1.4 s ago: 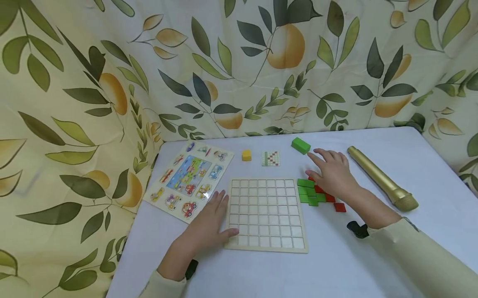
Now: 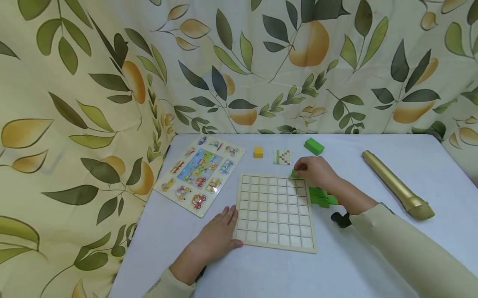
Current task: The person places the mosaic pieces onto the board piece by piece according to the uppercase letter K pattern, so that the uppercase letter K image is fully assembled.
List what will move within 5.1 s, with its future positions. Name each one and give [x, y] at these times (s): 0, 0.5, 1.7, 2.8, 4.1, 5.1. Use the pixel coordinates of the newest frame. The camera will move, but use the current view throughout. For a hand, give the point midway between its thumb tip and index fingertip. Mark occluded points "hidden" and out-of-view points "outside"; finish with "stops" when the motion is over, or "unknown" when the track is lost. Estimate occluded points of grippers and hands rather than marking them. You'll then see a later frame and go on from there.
green square mosaic tile: [294, 174] [262, 177] [253, 180] stops
green square mosaic tile: [322, 186] [322, 186] [322, 186] hidden [323, 187] [313, 177]
right hand: [303, 173] [271, 175] [260, 178] [286, 166] [327, 186] [320, 176]

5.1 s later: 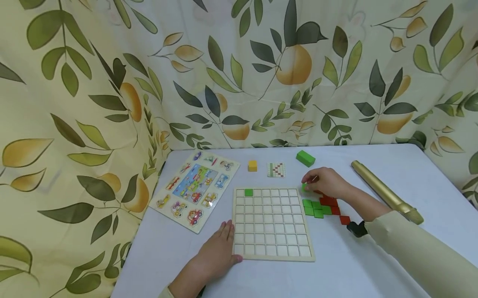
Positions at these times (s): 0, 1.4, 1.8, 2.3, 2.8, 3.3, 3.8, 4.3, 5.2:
green square mosaic tile: [305, 186] [255, 194] [249, 198] [247, 200] stops
right hand: [311, 185] [264, 193] [256, 197] [254, 199] [255, 200] [263, 194] [299, 190] [313, 198] [315, 203]

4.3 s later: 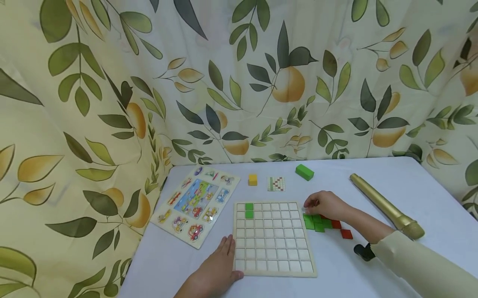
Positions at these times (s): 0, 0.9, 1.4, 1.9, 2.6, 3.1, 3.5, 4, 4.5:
green square mosaic tile: [308, 218] [307, 216] [298, 206] [276, 203] [252, 215] [249, 224] stops
right hand: [312, 210] [314, 215] [306, 203] [284, 202] [262, 212] [256, 221] stops

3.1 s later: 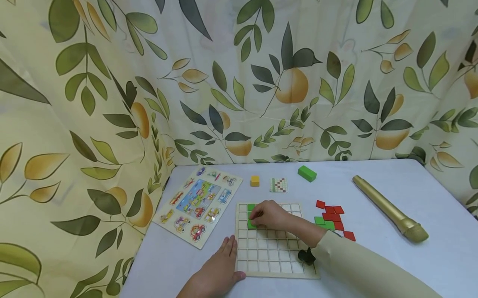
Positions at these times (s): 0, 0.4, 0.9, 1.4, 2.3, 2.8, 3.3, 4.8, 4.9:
green square mosaic tile: [319, 220] [319, 220] [319, 220] [319, 220] [319, 220] [319, 220] [319, 221] [265, 221] [261, 223]
right hand: [258, 222] [258, 221] [258, 222] [259, 224] [291, 207] [316, 211] [326, 221] [274, 218] [269, 221]

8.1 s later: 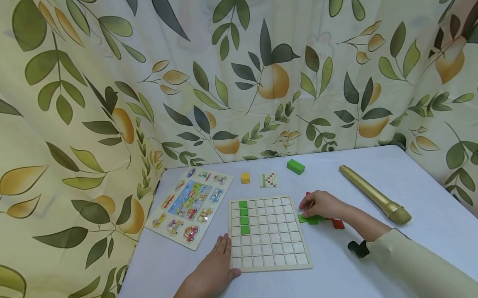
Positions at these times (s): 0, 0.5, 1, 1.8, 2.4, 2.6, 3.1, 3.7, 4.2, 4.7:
green square mosaic tile: [302, 219] [302, 218] [299, 213] [256, 229] [246, 237] stops
right hand: [309, 213] [308, 217] [306, 210] [265, 225] [253, 234] [253, 235] [253, 238] [266, 221] [306, 213] [321, 221]

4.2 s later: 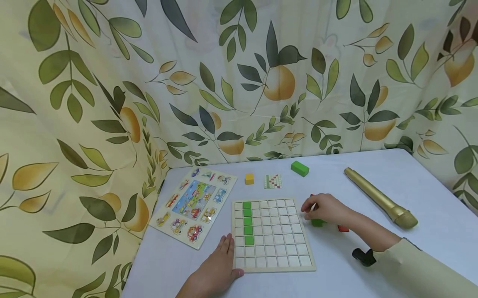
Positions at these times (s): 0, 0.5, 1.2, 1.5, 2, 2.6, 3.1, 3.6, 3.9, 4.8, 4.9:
green square mosaic tile: [317, 223] [317, 222] [311, 219] [303, 216] [282, 222] [256, 240] [249, 250] stops
right hand: [310, 215] [325, 223] [320, 218] [312, 214] [290, 219] [265, 237] [258, 248] [258, 251] [257, 251] [300, 221] [308, 221]

